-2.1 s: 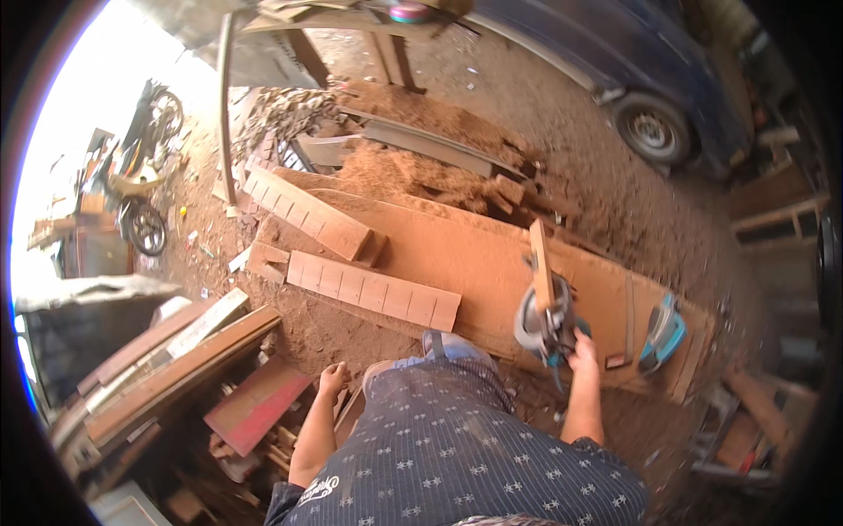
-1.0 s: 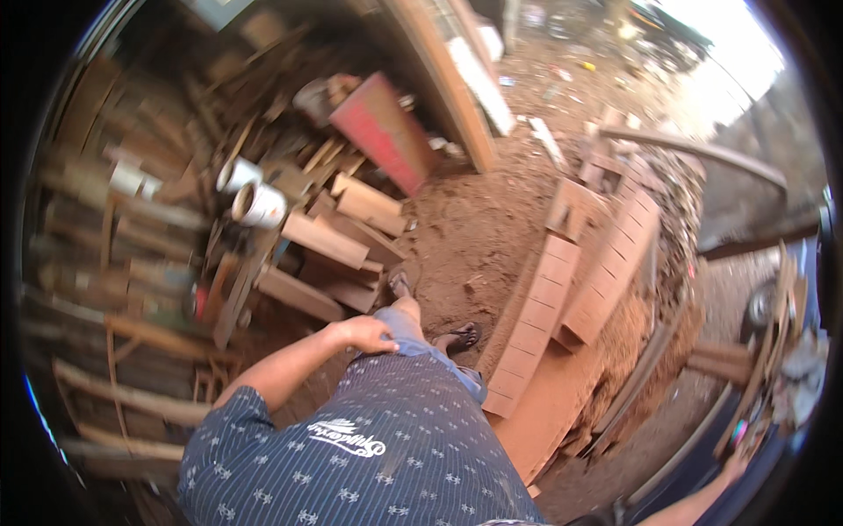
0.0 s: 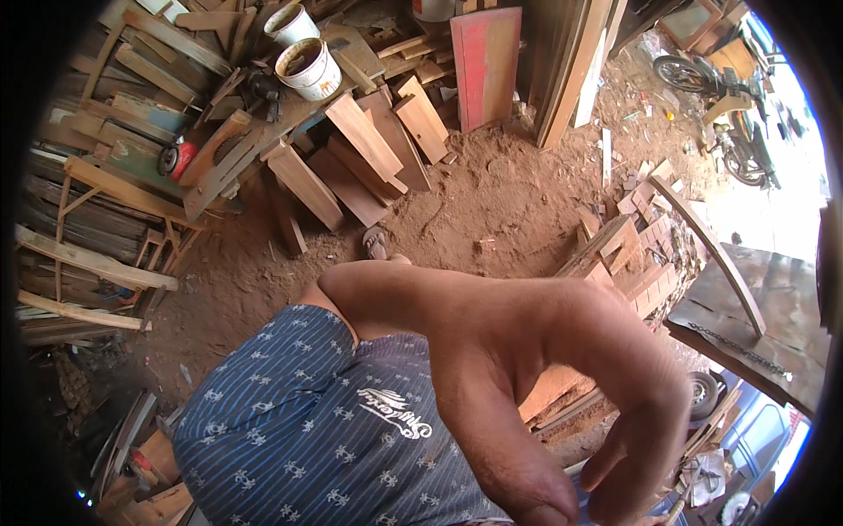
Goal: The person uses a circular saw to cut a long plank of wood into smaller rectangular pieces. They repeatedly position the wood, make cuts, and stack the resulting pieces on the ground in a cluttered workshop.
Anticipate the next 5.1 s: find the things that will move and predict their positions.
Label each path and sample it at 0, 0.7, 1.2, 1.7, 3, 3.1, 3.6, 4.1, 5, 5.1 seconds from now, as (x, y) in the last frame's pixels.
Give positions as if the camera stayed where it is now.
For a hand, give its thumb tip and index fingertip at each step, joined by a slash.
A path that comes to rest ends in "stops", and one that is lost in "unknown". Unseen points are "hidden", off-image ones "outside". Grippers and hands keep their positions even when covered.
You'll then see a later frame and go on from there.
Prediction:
long chisel with wooden handle: hidden hidden (508, 239) (312, 193) (344, 332) (356, 344) (340, 338) (295, 226) (389, 115) (395, 106)
right hand: (674, 516)/(675, 525) (649, 413)/(661, 414) (510, 260)/(517, 235) (325, 297)/(330, 280) (79, 239)/(101, 272) (79, 250)/(102, 282) (109, 218)/(129, 230) (334, 187)/(333, 213) (442, 404)/(434, 408) (436, 395)/(431, 398)

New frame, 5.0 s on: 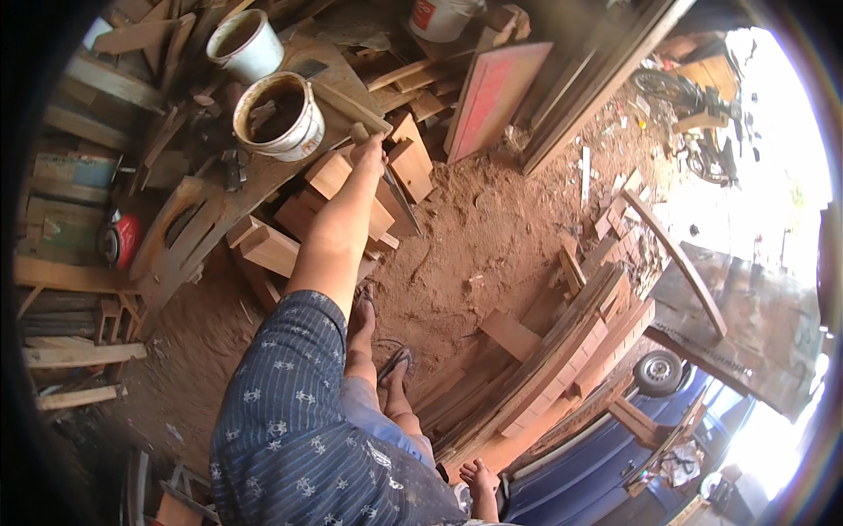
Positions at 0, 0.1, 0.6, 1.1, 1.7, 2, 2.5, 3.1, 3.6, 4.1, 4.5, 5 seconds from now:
long chisel with wooden handle: (386, 174) (395, 163) (381, 158) (384, 142) (405, 135) (434, 229) (490, 345) (649, 327) (656, 328) (652, 330) (633, 368) (609, 382)
hatchet with wooden handle: (340, 101) (340, 101) (340, 101) (346, 91) (382, 80) (481, 180) (552, 394) (621, 441) (597, 442) (592, 434) (585, 435) (582, 438)
left hand: (384, 131)/(377, 140) (393, 119)/(388, 128) (369, 111)/(367, 126) (378, 102)/(381, 111) (398, 83)/(399, 89) (462, 173)/(458, 175) (497, 374)/(494, 357) (666, 327)/(661, 310) (658, 338)/(660, 327) (665, 340)/(654, 330) (634, 385)/(632, 372) (607, 408)/(611, 394)
right hand: (480, 460)/(472, 462) (474, 456)/(468, 456) (460, 445)/(456, 443) (453, 445)/(450, 442) (449, 434)/(446, 432) (488, 366)/(473, 362) (529, 352)/(524, 348) (593, 429)/(588, 429) (575, 440)/(571, 443) (575, 436)/(570, 439) (570, 438)/(566, 441) (567, 440)/(564, 443)

